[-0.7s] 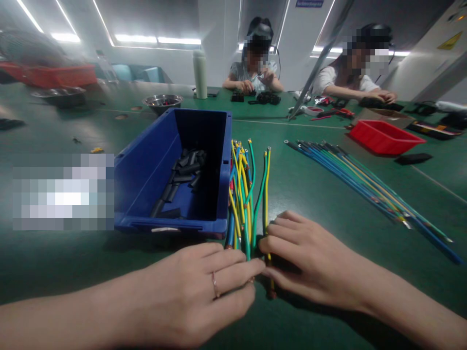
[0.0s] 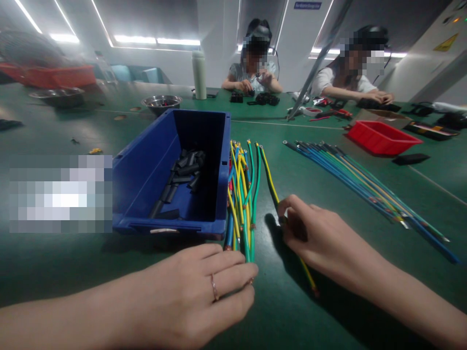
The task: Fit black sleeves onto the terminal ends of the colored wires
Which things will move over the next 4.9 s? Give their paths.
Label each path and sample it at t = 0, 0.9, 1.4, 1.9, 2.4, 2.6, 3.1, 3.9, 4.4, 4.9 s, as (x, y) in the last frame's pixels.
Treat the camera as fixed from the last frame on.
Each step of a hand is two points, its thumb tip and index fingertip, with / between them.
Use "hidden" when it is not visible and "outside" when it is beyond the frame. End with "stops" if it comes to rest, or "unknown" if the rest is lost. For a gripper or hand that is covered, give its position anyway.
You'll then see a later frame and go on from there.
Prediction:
yellow-green wire with silver lug: (279, 207) (280, 191) (294, 170) (237, 155) (207, 232) (216, 237) (228, 265) (252, 264) (266, 249) (279, 240)
left hand: (242, 303)/(254, 297) (242, 299)/(253, 297) (243, 301)/(252, 296) (233, 299)/(258, 292) (235, 274)/(253, 271) (230, 261)/(246, 294) (233, 254)/(245, 294) (239, 255)/(245, 299) (224, 230)/(240, 296) (221, 234)/(209, 308)
right hand: (289, 229)/(280, 222) (281, 200)/(279, 177) (285, 203)/(279, 180) (289, 206)/(287, 218) (284, 240)/(266, 236) (282, 241)/(282, 240) (281, 258)/(286, 258) (272, 270)/(249, 260) (278, 245)/(260, 248) (289, 238)/(271, 243)

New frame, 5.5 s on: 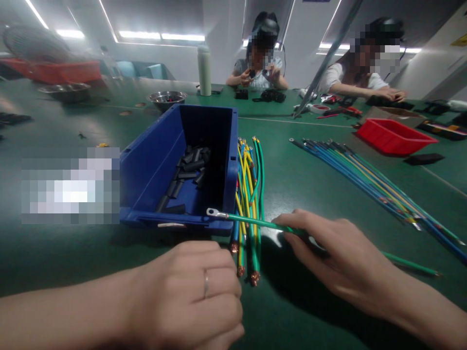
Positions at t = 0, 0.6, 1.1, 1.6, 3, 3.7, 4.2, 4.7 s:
yellow-green wire with silver lug: (310, 238) (326, 243) (325, 247) (325, 249) (329, 244) (329, 247) (329, 248) (330, 242)
black sleeve: hidden hidden hidden hidden (215, 227) (229, 235) (230, 236) (240, 224)
left hand: (239, 315)/(222, 336) (188, 216)/(198, 207) (186, 213)/(197, 213) (202, 202)/(205, 202) (210, 234)/(227, 225) (228, 242)/(243, 224) (234, 254)/(246, 208) (214, 230)/(226, 216)
right hand: (287, 236)/(275, 230) (287, 239)/(297, 243) (286, 248)/(296, 255) (286, 248)/(297, 257) (302, 236)/(302, 241) (301, 239)/(303, 245) (301, 240)/(303, 247) (306, 232)/(308, 239)

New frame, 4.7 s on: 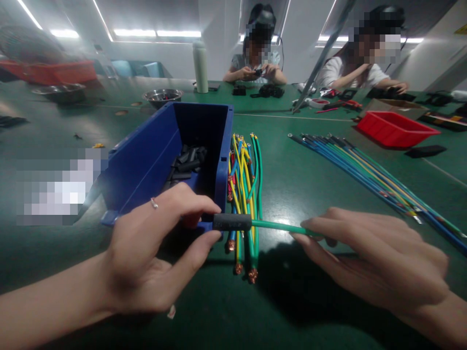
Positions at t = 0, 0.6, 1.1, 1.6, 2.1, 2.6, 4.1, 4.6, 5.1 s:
yellow-green wire with silver lug: (326, 238) (323, 242) (322, 248) (322, 247) (322, 246) (320, 248) (292, 241) (292, 234) (357, 171)
black sleeve: (233, 222) (240, 232) (246, 241) (246, 241) (248, 238) (244, 242) (226, 238) (197, 215) (299, 60)
left hand: (207, 229)/(218, 215) (216, 238)/(227, 222) (220, 247)/(232, 231) (220, 247)/(232, 232) (213, 245)/(225, 229) (209, 243)/(240, 227) (194, 223)/(202, 243) unknown
right hand: (302, 229)/(305, 235) (298, 235)/(301, 242) (295, 242)/(298, 248) (295, 239)/(299, 245) (296, 240)/(301, 245) (294, 242)/(298, 249) (290, 241)/(282, 234) (299, 237)/(300, 240) (356, 176)/(337, 197)

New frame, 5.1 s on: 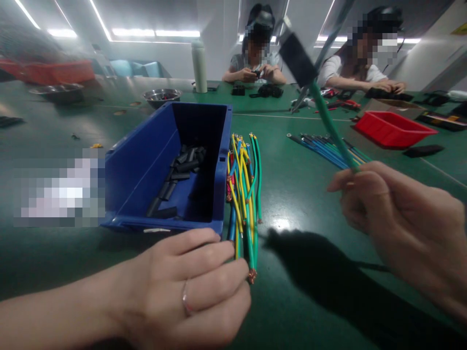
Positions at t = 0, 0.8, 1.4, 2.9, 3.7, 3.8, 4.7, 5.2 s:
yellow-green wire with silver lug: (355, 170) (326, 204) (324, 214) (340, 180) (341, 176) (341, 176) (346, 176) (346, 176)
black sleeve: (298, 59) (270, 153) (268, 153) (290, 137) stops
right hand: (355, 175)/(335, 197) (301, 188)/(312, 199) (319, 212)/(315, 213) (328, 183)/(332, 185) (323, 182)/(325, 179) (325, 181)/(328, 180) (272, 230)/(267, 232) (274, 238)/(278, 242)

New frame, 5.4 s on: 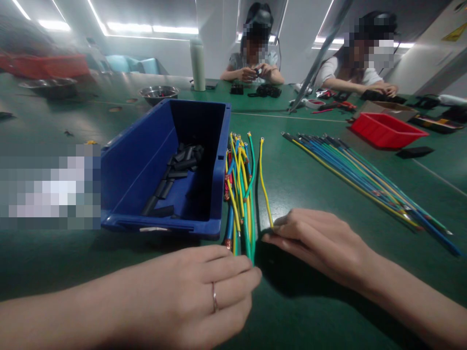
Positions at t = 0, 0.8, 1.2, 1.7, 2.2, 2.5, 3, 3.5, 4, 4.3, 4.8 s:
yellow-green wire with yellow-collared ring terminal: (262, 182) (263, 180) (275, 176) (296, 158) (193, 187) (220, 311) (202, 309) (232, 289) (260, 283) (281, 288) (284, 279)
left hand: (246, 312)/(251, 307) (247, 310)/(253, 305) (246, 309)/(253, 304) (248, 308)/(253, 305) (232, 313)/(268, 310) (250, 347)/(266, 313) (229, 293)/(220, 322) (241, 285)/(216, 325) (238, 274)/(213, 321) (223, 261)/(205, 303) (221, 249)/(200, 295)
right hand: (272, 238)/(280, 248) (282, 214)/(277, 218) (281, 201)/(275, 183) (277, 220)/(277, 212) (274, 250)/(265, 256) (287, 258)/(263, 270) (265, 312)/(269, 295) (269, 297)/(259, 299) (275, 292)/(259, 292) (275, 290)/(280, 305) (274, 281)/(239, 269)

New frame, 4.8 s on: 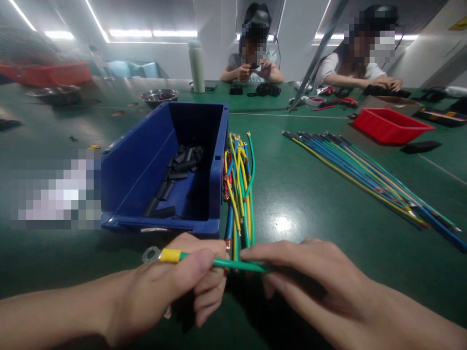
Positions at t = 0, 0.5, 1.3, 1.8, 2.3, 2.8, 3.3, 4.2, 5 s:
yellow-green wire with yellow-collared ring terminal: (281, 276) (281, 307) (292, 269) (300, 268) (319, 255) (324, 251) (325, 253) (335, 245) (336, 255)
black sleeve: hidden hidden hidden hidden hidden hidden hidden (230, 202) (235, 212)
left hand: (217, 247)/(199, 293) (239, 273)/(204, 323) (219, 247)/(203, 295) (234, 271)/(232, 312) unknown
right hand: (273, 279)/(237, 267) (257, 316)/(238, 301) (260, 269)/(234, 252) (260, 269)/(240, 260) (277, 218)/(261, 215) (279, 216)/(260, 212) (279, 215)/(260, 212) (299, 210)/(285, 197) (299, 220)/(277, 206)

